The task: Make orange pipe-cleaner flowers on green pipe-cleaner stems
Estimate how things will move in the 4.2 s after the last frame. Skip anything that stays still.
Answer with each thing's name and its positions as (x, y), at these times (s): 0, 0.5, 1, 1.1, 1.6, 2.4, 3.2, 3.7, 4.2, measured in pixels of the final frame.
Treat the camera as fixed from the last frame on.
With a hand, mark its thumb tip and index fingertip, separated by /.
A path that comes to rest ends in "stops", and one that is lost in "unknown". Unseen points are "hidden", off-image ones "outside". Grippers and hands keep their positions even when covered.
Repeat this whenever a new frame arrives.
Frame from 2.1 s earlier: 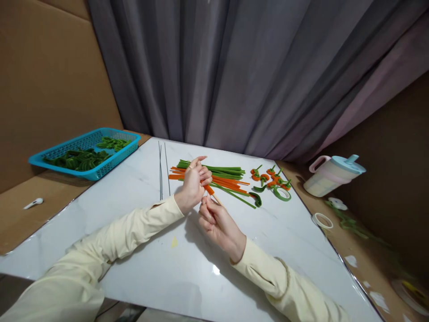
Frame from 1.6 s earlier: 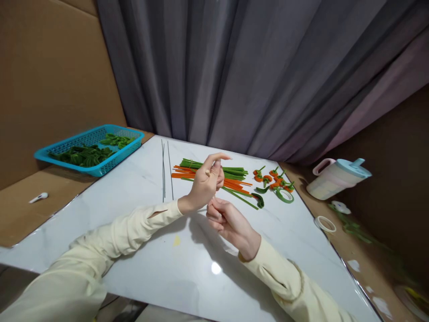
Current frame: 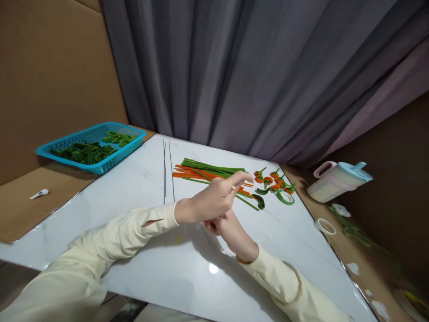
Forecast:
orange pipe cleaner: (215, 193) (211, 199) (215, 194) (216, 195) (214, 189) (213, 190) (212, 206) (228, 208) (239, 210)
wooden stick: (215, 197) (211, 205) (217, 198) (218, 199) (216, 192) (213, 192) (212, 206) (228, 208) (239, 210)
left hand: (241, 191)/(255, 184) (224, 169)/(233, 164) (215, 171)/(219, 161) (214, 170)/(218, 162) (208, 162)/(212, 155) (213, 153)/(217, 151) (235, 176)/(243, 180) (196, 195)/(197, 186) (41, 187)/(27, 193)
right hand: (209, 218)/(213, 223) (212, 204)/(219, 221) (216, 207)/(213, 210) (217, 206)/(214, 208) (214, 199)/(205, 202) (210, 197)/(211, 186) (210, 210)/(214, 216) (230, 218)/(238, 223) (246, 218)/(249, 223)

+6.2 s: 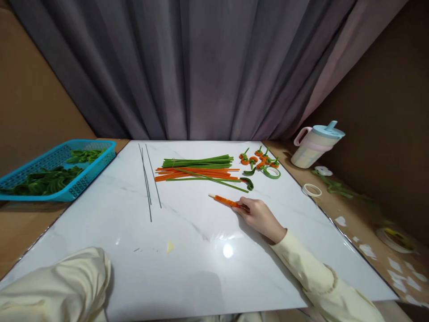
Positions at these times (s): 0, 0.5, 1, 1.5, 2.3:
right hand: (236, 207)/(238, 211) (235, 206)/(237, 210) (236, 206)/(237, 213) (234, 204)/(229, 206) (233, 203)/(229, 204)

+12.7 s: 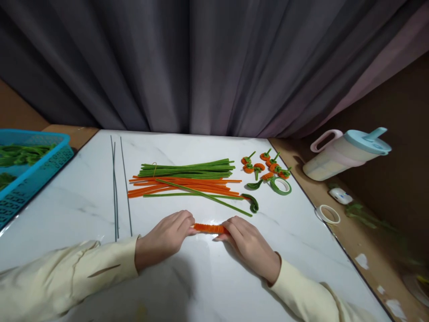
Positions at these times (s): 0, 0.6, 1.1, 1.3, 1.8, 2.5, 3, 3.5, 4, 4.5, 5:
orange pipe cleaner: (210, 229) (213, 231) (217, 177) (218, 166) (214, 182) (206, 187) (207, 193) (202, 192) (203, 186) stops
wooden stick: (211, 229) (214, 232) (215, 178) (218, 166) (214, 182) (206, 187) (206, 193) (202, 192) (203, 186) stops
left hand: (196, 229)/(193, 231) (191, 230)/(201, 226) (198, 182)/(203, 174) (191, 165)/(196, 168) (186, 182)/(195, 193) (178, 190)/(205, 181) (190, 194)/(209, 172) (197, 195)/(213, 176) (187, 188)/(188, 192) (190, 186)/(187, 196) (183, 189)/(186, 199)
right hand: (218, 236)/(222, 234) (224, 243)/(221, 226) (242, 176)/(231, 179) (246, 167)/(233, 165) (232, 184)/(221, 182) (215, 190)/(217, 201) (213, 196)/(205, 193) (211, 198)/(198, 198) (217, 189)/(216, 199) (217, 190)/(219, 206) (207, 191)/(204, 181)

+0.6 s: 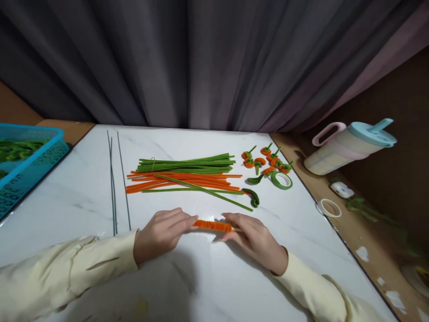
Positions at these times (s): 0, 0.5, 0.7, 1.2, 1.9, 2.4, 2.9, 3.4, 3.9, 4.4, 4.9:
orange pipe cleaner: (214, 225) (218, 170) (219, 157) (215, 174) (207, 180) (208, 186) (203, 186) (203, 179) stops
wooden stick: (215, 226) (216, 171) (219, 157) (215, 174) (207, 180) (206, 186) (203, 186) (203, 179) stops
left hand: (192, 225)/(201, 221) (199, 174)/(203, 167) (191, 156)/(197, 159) (186, 174)/(196, 186) (177, 183)/(206, 173) (190, 187)/(210, 164) (198, 188)/(214, 169) (187, 180)/(188, 185) (190, 179)/(187, 189) (183, 182)/(186, 192) (181, 183)/(188, 193)
right hand: (225, 238)/(222, 220) (245, 169)/(233, 172) (249, 158)/(236, 156) (234, 176)/(223, 174) (217, 183)/(219, 195) (214, 189)/(206, 186) (212, 192)/(198, 191) (218, 182)/(217, 192) (218, 183)/(220, 199) (208, 184)/(204, 174) (205, 183)/(226, 199)

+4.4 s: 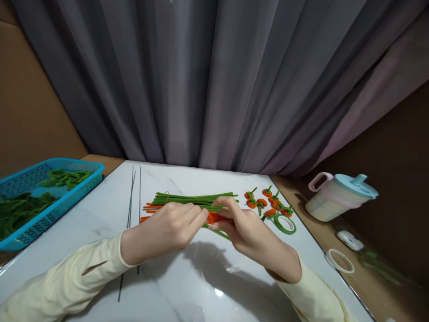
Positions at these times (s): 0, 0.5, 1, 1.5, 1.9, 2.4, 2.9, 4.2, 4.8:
wooden stick: (212, 217) (213, 217) (211, 217) (212, 211) (218, 214) (219, 215) (213, 217) hidden (237, 263)
left hand: (198, 217)/(197, 226) (197, 218)/(200, 227) (200, 221)/(203, 225) (206, 219)/(208, 216) (206, 216)/(215, 213) (207, 216)/(212, 214) (198, 218)/(197, 229) (238, 229)/(227, 249) (240, 268)/(227, 287)
right hand: (215, 220)/(213, 212) (214, 219)/(229, 234) (212, 222)/(226, 237) (228, 215)/(225, 213) (217, 227)/(222, 219) (226, 217)/(229, 223) (233, 218)/(216, 216) (233, 228)/(221, 203) (242, 254)/(251, 270)

